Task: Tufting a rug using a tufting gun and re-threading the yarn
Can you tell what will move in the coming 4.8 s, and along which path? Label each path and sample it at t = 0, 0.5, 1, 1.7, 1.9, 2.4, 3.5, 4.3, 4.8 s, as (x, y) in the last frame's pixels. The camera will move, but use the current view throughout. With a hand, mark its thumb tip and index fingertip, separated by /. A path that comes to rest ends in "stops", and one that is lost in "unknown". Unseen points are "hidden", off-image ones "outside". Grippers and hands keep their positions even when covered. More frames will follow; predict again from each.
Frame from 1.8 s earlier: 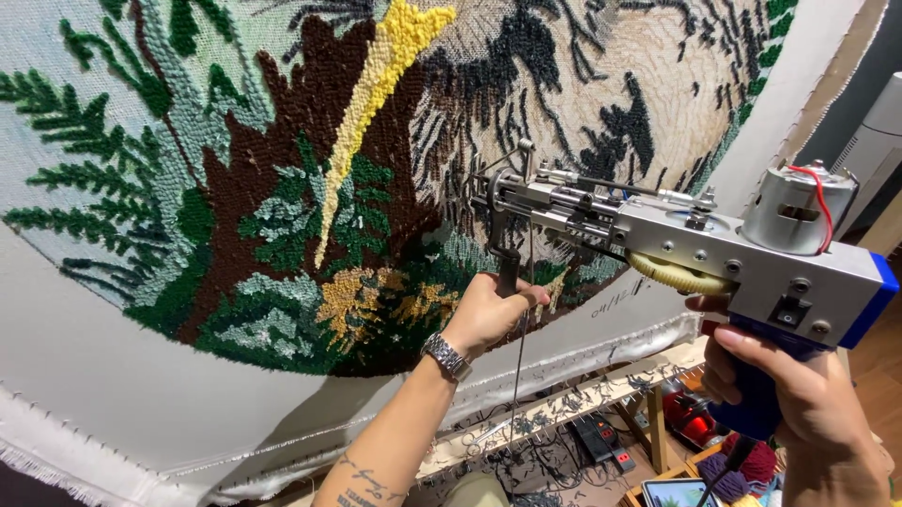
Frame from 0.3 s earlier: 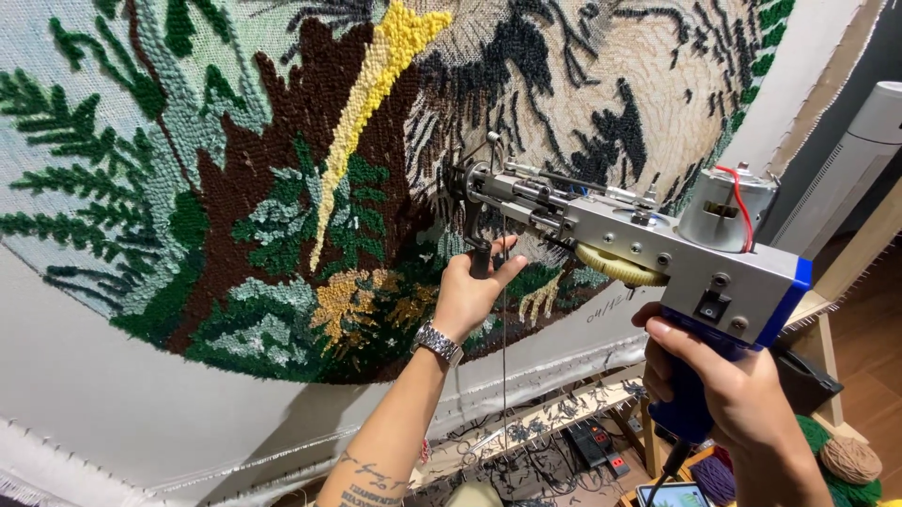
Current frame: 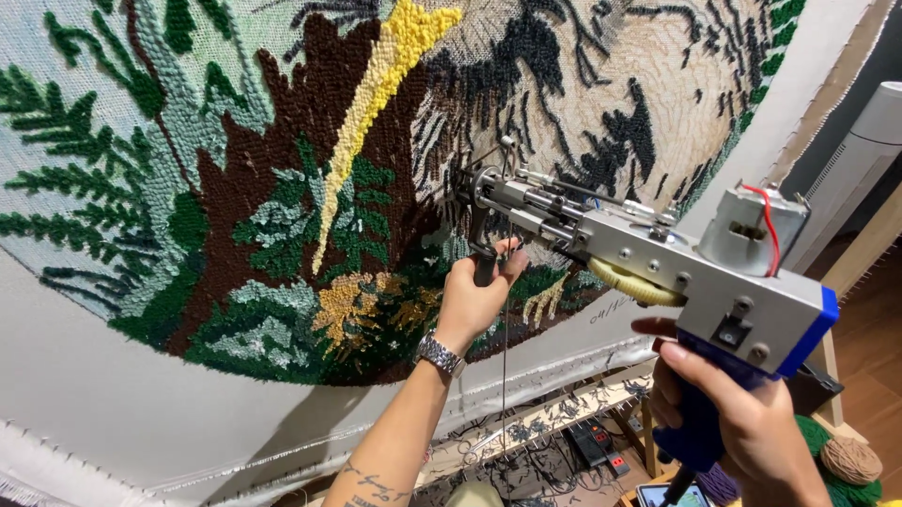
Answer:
silver and blue tufting gun: (651, 262) (641, 275) (640, 266) (720, 315) (695, 297) (643, 270) (649, 252) (654, 249) (610, 279)
dark gray yarn strand: (506, 313) (505, 320) (502, 317) (544, 341) (540, 343) (515, 323) (508, 322) (511, 322) (502, 323)
left hand: (520, 256)/(518, 249) (505, 266)/(507, 250) (506, 261)/(507, 248) (561, 291)/(560, 285) (552, 285)/(554, 283) (531, 270)/(530, 261) (525, 275)/(512, 292) (529, 268)/(508, 289) (516, 267)/(508, 250)
right hand: (666, 352)/(635, 327) (647, 364)/(649, 364) (651, 357)/(634, 361) (742, 416)/(719, 400) (727, 402)/(705, 384) (667, 370)/(667, 364) (682, 345)/(665, 337) (683, 334)/(659, 328) (659, 368)/(673, 313)

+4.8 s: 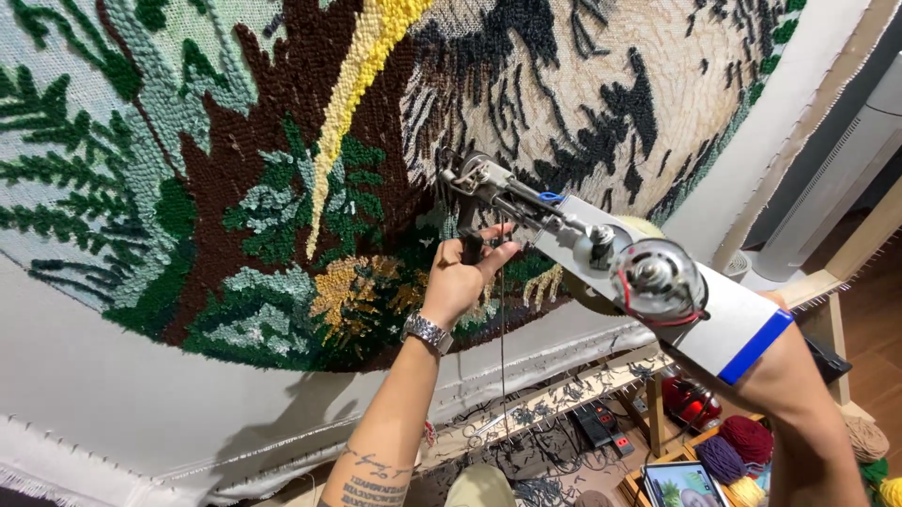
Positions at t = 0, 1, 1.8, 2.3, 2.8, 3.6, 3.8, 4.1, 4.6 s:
silver and blue tufting gun: (613, 261) (652, 238) (745, 403) (622, 473) (579, 468) (553, 460) (553, 460) (557, 463) (568, 462)
left hand: (517, 250)/(508, 233) (521, 249)/(499, 273) (580, 345)/(588, 350) (539, 440)/(538, 448) (516, 423)/(502, 442) (490, 404)/(459, 418) (490, 404)/(460, 420) (491, 406)/(462, 421) (498, 411)/(477, 431)
right hand: (664, 349)/(678, 294) (669, 321)/(696, 353) outside outside outside outside/(570, 499) outside/(565, 506) outside outside/(583, 503)

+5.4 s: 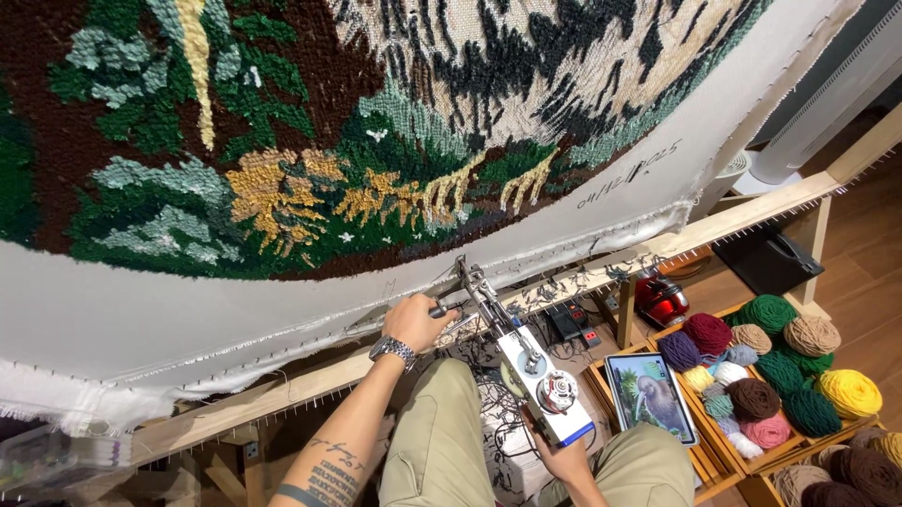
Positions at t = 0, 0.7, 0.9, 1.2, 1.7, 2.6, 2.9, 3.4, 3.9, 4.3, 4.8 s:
silver and blue tufting gun: (527, 361) (522, 364) (522, 364) (521, 363) (519, 364) (517, 364) (518, 361) (560, 375) (577, 379) (589, 371) (600, 374)
dark gray yarn strand: hidden hidden hidden hidden hidden hidden hidden hidden (470, 268) (489, 290) (483, 284)
left hand: (458, 309)/(435, 329) (458, 310)/(425, 326) (458, 311)/(426, 327) (457, 310)/(424, 325) (454, 309)/(421, 325) (454, 309)/(424, 326) (453, 309)/(427, 327) (487, 333)/(460, 353) (460, 271)/(465, 276) (482, 299)/(487, 301) (481, 307)/(484, 287)
right hand: (529, 428)/(538, 407) (522, 428)/(529, 400) (524, 430)/(526, 402) (518, 427)/(521, 403) (519, 430)/(527, 399) (518, 428)/(526, 401) (521, 429)/(525, 418) (556, 434)/(572, 413) (576, 441)/(590, 418) (586, 438)/(591, 440) (601, 439)/(605, 444)

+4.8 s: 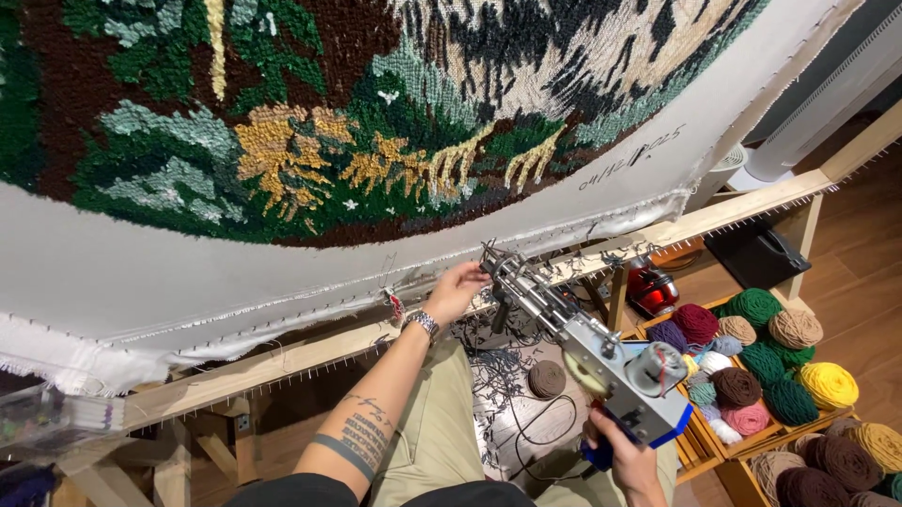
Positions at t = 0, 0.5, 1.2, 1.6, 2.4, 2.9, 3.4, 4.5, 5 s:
silver and blue tufting gun: (595, 352) (613, 353) (633, 349) (630, 354) (660, 361) (678, 393) (601, 365) (550, 342) (511, 324)
dark gray yarn strand: (483, 263) (511, 343) hidden hidden hidden hidden hidden hidden hidden
left hand: (481, 285)/(484, 266) (516, 332)/(523, 316) (528, 345)/(533, 330) (515, 351)/(516, 340) (532, 362)/(540, 359) (551, 382)/(556, 384) (506, 346)/(507, 345) (466, 307)/(465, 324) (441, 282)/(426, 295)
right hand: (593, 413)/(596, 419) (608, 416)/(617, 439) (645, 420)/(618, 399) (640, 419)/(645, 451) (669, 429)/(632, 413) (691, 454)/(650, 423) (603, 429)/(597, 432) (546, 395)/(562, 379) (511, 389)/(522, 380)

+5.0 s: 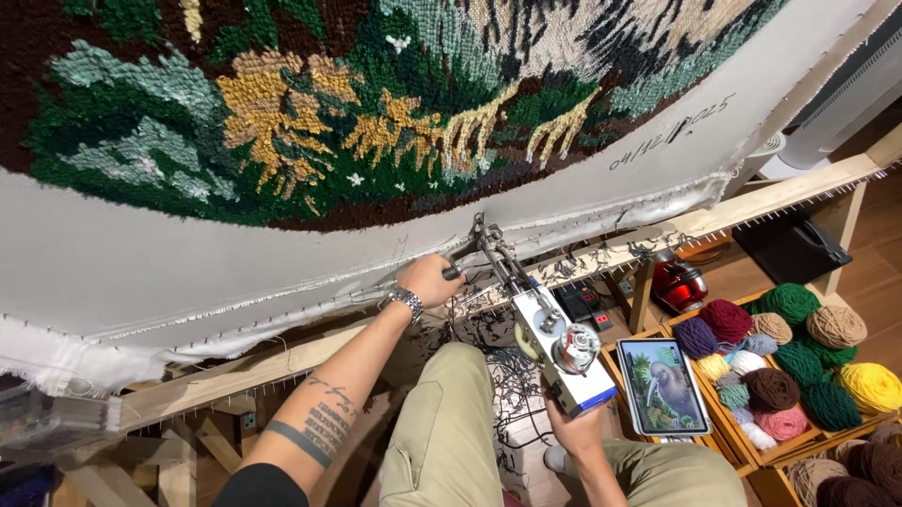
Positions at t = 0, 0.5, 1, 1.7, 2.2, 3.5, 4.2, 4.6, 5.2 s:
silver and blue tufting gun: (543, 324) (540, 329) (543, 335) (543, 342) (557, 365) (545, 360) (537, 343) stops
left hand: (466, 277)/(449, 292) (462, 278)/(446, 294) (461, 282)/(447, 297) (462, 287)/(451, 301) (470, 304)/(459, 321) (463, 300)/(449, 317) (456, 285)/(443, 297) (456, 284)/(443, 295) (455, 276)/(439, 290)
right hand: (543, 396)/(554, 385) (539, 399)/(545, 394) (542, 402)/(544, 384) (540, 414)/(549, 393) (548, 434)/(560, 407) (545, 433)/(553, 408) (532, 409)/(538, 385) (531, 411)/(540, 384) (528, 407)/(537, 377)

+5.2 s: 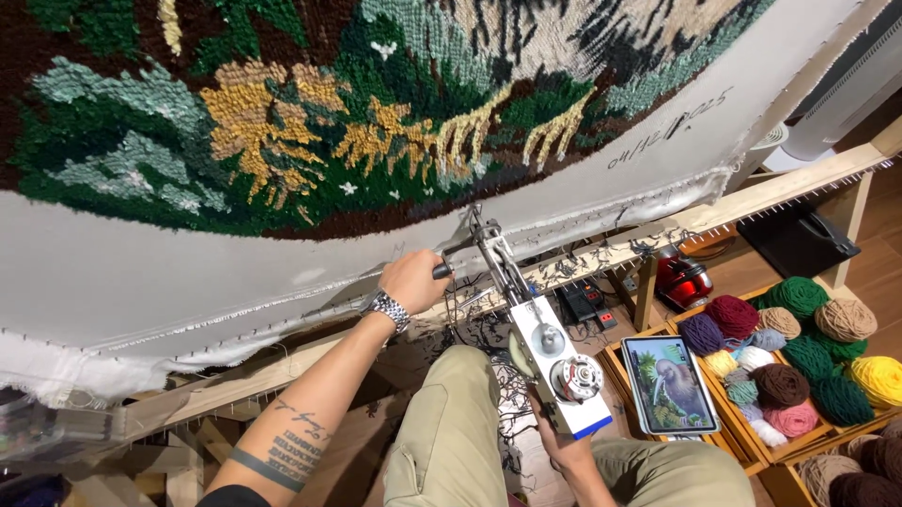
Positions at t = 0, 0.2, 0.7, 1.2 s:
silver and blue tufting gun: (541, 338) (554, 361) (550, 349) (549, 346)
left hand: (453, 275)/(438, 290) (457, 295)/(451, 313) (462, 293)/(453, 310) (464, 291)/(453, 306)
right hand: (530, 406)/(539, 376) (542, 428)/(554, 400) (541, 411)/(552, 389) (540, 413)/(545, 392)

